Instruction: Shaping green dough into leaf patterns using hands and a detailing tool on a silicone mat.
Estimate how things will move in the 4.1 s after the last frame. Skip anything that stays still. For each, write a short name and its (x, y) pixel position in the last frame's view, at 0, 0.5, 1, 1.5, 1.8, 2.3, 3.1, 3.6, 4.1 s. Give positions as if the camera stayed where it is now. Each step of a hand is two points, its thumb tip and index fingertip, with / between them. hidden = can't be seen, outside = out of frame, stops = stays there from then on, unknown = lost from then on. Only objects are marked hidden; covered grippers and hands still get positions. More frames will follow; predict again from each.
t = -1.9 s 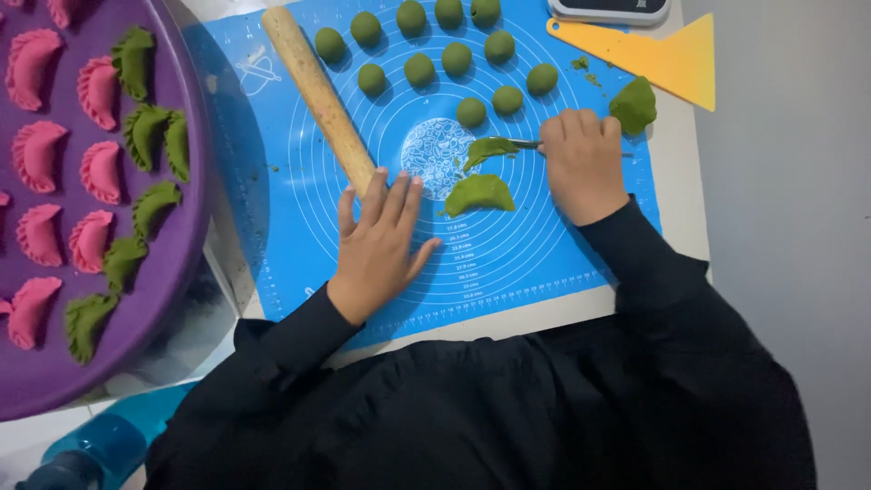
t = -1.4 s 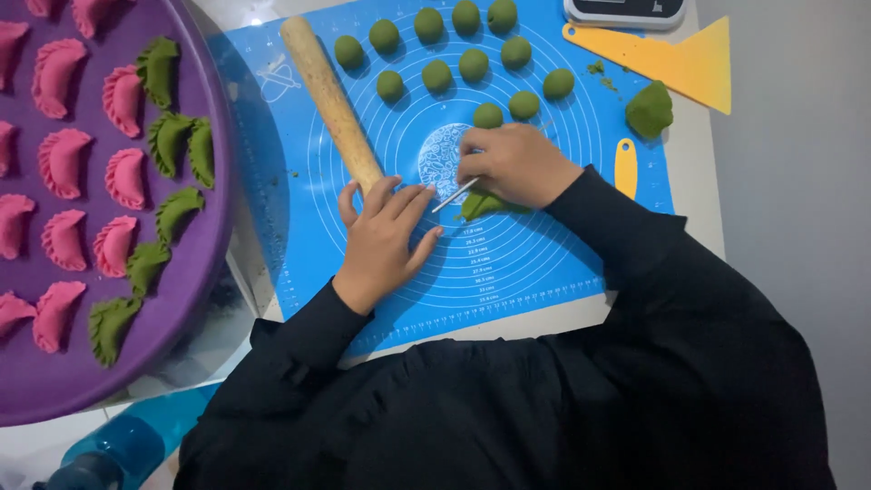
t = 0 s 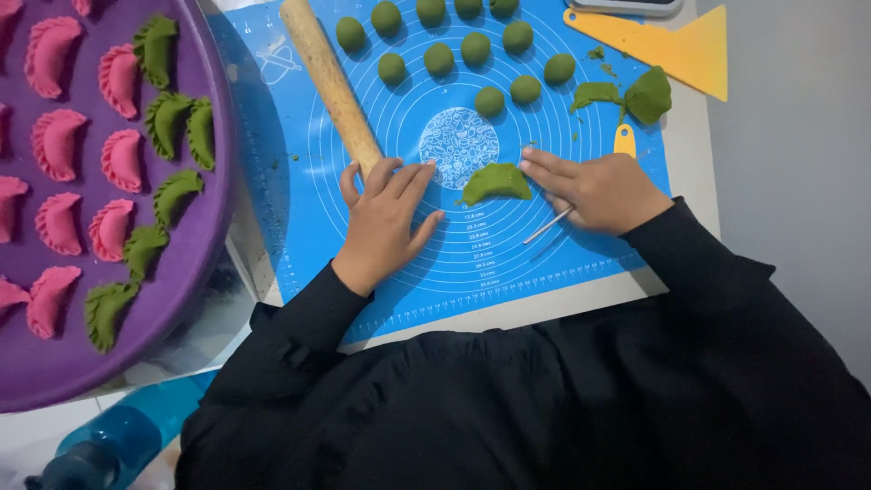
thin metal rod: (566, 214) (554, 158) (466, 209) (602, 114) (530, 149) (530, 131) (486, 171) (491, 160) (499, 153)
left hand: (439, 212)/(433, 168) (434, 212)/(433, 167) (412, 210)/(425, 164) (424, 204)/(427, 159) (430, 195)/(430, 165) (454, 215)/(459, 183) (474, 237)/(485, 209) (476, 245)/(474, 198) (500, 250)/(470, 191)
right hand: (552, 192)/(523, 170) (539, 146)/(536, 117) (455, 184)/(467, 199) (564, 101)/(589, 109) (536, 144)/(529, 150) (528, 128)/(537, 116) (479, 161)/(484, 169) (472, 166)/(483, 166) (496, 159)/(492, 161)

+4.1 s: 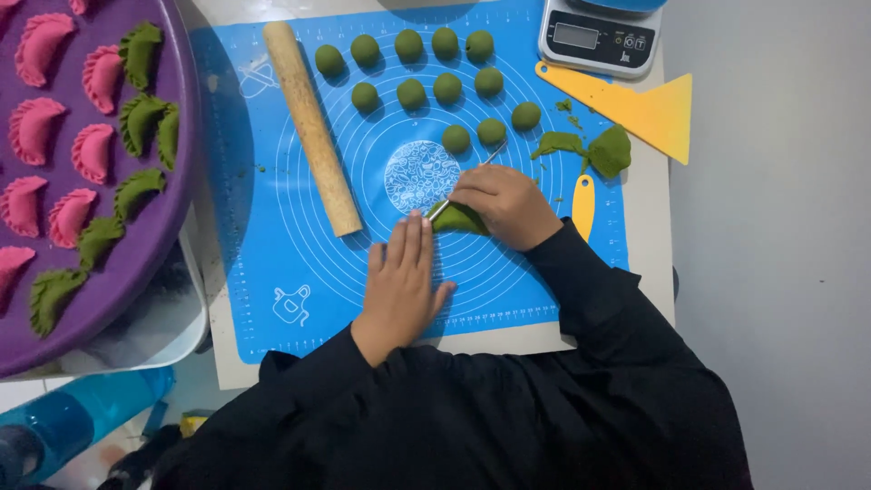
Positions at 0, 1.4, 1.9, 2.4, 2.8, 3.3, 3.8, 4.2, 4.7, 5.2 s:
thin metal rod: (460, 189) (460, 197) (454, 194) (465, 206) (466, 199) (474, 205) (475, 210) (474, 203) (469, 207) (481, 202)
left hand: (455, 283)/(429, 222) (451, 270)/(430, 217) (466, 271)/(421, 205) (465, 279)/(435, 207) (467, 267)/(435, 194) (463, 274)/(436, 199) (460, 274)/(452, 198) (458, 271)/(460, 187) (457, 276)/(458, 191) (473, 255)/(468, 173)
right hand: (456, 195)/(452, 197) (477, 203)/(449, 188) (468, 188)/(446, 177) (494, 225)/(475, 202) (494, 224)/(476, 190) (488, 251)/(482, 211) (492, 238)/(492, 213) (485, 242)/(492, 206) (474, 266)/(486, 226) (498, 222)/(508, 208)

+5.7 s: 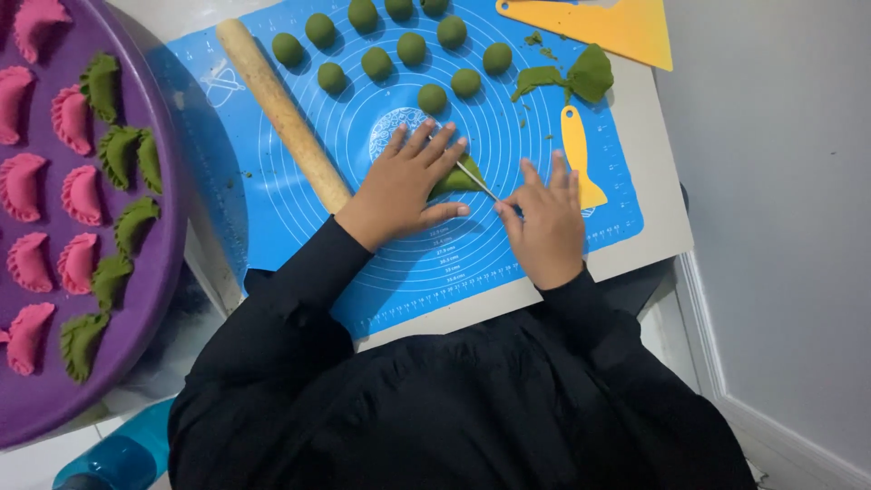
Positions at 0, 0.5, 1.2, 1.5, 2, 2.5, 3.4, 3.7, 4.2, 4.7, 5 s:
thin metal rod: (470, 173) (477, 166) (473, 168) (482, 178) (479, 182) (498, 181) (498, 181) (498, 181) (498, 181) (498, 181) (521, 177)
small yellow spatula: (578, 159) (578, 159) (578, 159) (578, 159) (578, 159) (578, 159) (572, 171) (580, 172) (579, 189) (476, 227) (515, 199)
left hand: (472, 214)/(465, 143) (488, 216)/(481, 129) (487, 257)/(490, 203) (442, 256)/(442, 236) (427, 244)/(428, 230) (423, 241)/(427, 227) (413, 232)/(400, 238) (375, 218)/(388, 207) (363, 219)/(382, 210) (360, 196)/(343, 191) (358, 208)/(355, 177)
right hand: (498, 203)/(511, 208) (509, 190)/(528, 197) (492, 214)/(502, 202) (483, 216)/(470, 138) (473, 222)/(456, 138) (514, 213)/(507, 126) (581, 184)/(597, 181) (592, 186)/(598, 197) (596, 200)/(603, 178) (486, 228)/(506, 208) (527, 204)/(545, 203)

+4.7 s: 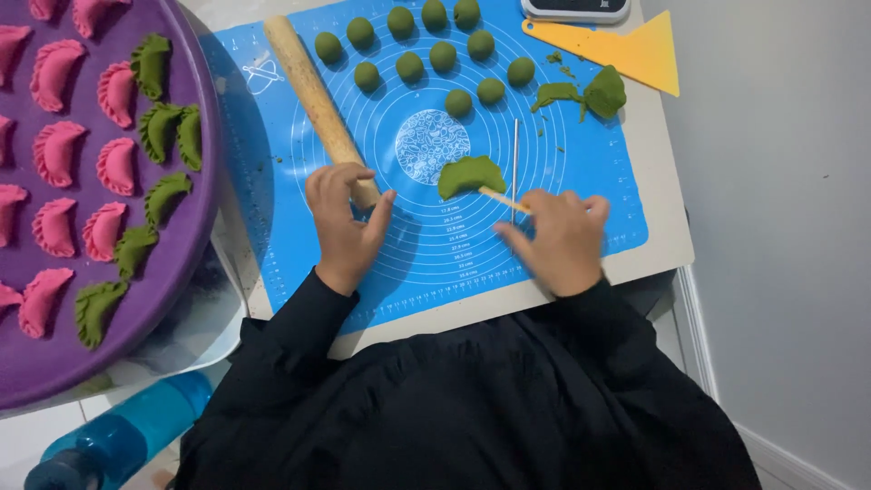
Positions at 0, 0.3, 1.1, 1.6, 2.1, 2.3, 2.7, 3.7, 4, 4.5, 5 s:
thin metal rod: (514, 182) (536, 184) (587, 130) (591, 137) stops
small yellow spatula: (512, 204) (541, 190) (594, 118) (521, 141) (511, 151) (523, 146) (532, 159) (506, 137) (497, 141) (494, 127) (472, 146)
left hand: (390, 184)/(375, 178) (382, 199)/(384, 169) (385, 195)/(397, 172) stops
right hand: (503, 226)/(523, 208) (540, 209)/(558, 209) (581, 129)/(573, 126) (509, 152)/(505, 154) (497, 159)/(500, 162) (507, 155)/(508, 157) (517, 162)/(517, 156) (494, 143)/(494, 144) (488, 142)/(487, 151) (486, 125)/(481, 136) (470, 140)/(467, 155)

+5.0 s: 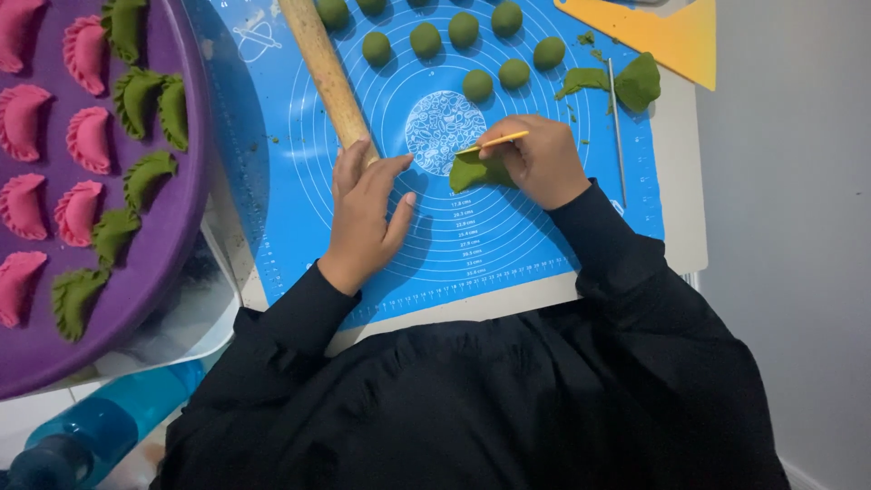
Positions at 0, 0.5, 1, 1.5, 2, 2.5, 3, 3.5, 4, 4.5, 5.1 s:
green dough dumpling: (478, 170) (478, 170) (478, 170) (478, 170) (478, 170) (478, 170) (478, 170) (469, 171) (455, 89) (407, 119) (470, 154)
small yellow spatula: (494, 142) (490, 143) (482, 148) (477, 157) (609, 87) (586, 114) stops
left hand: (407, 193)/(410, 159) (407, 192)/(412, 158) (409, 193)/(412, 158) (410, 193)/(413, 158) (417, 199)/(421, 170) (421, 205)/(429, 181) (420, 204)/(431, 179) (421, 205)/(435, 183) (444, 138)/(432, 89) (409, 132)/(399, 94) (468, 162)/(479, 139)
right hand: (490, 132)/(485, 150) (477, 134)/(474, 154) (469, 137)/(471, 156) (467, 154)/(468, 163) (587, 95)/(562, 100) (553, 138)/(610, 79) (484, 186)/(496, 135) (471, 179)/(473, 164) (460, 95)/(456, 75) (485, 97)/(466, 95) (461, 122)/(456, 114)

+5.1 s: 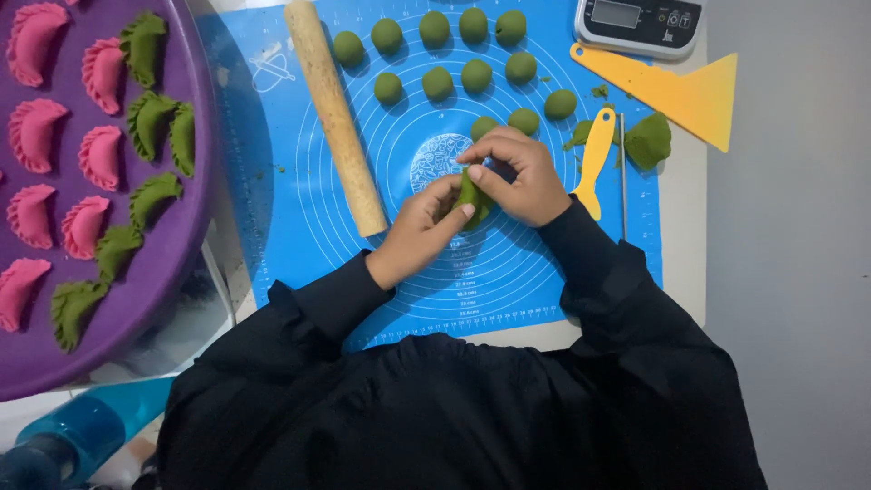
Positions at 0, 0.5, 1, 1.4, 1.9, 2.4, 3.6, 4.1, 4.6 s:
green dough dumpling: (472, 199) (472, 199) (474, 192) (469, 191) (468, 179) (460, 175) (460, 175) (459, 175) (454, 166)
left hand: (470, 207)/(483, 185) (475, 211)/(478, 183) (475, 207)/(479, 176) (472, 204)/(476, 173) (472, 195)/(470, 167) (474, 194)/(465, 172) (466, 188)/(453, 176) (466, 185)/(451, 175) (465, 182)/(446, 158)
right hand: (466, 169)/(462, 159) (468, 168)/(467, 173) (477, 151)/(467, 149) (474, 161)/(469, 162) (477, 156)/(471, 157) (473, 163)/(467, 150) (496, 161)/(478, 140) (496, 153)/(481, 145) (497, 149)/(488, 160)

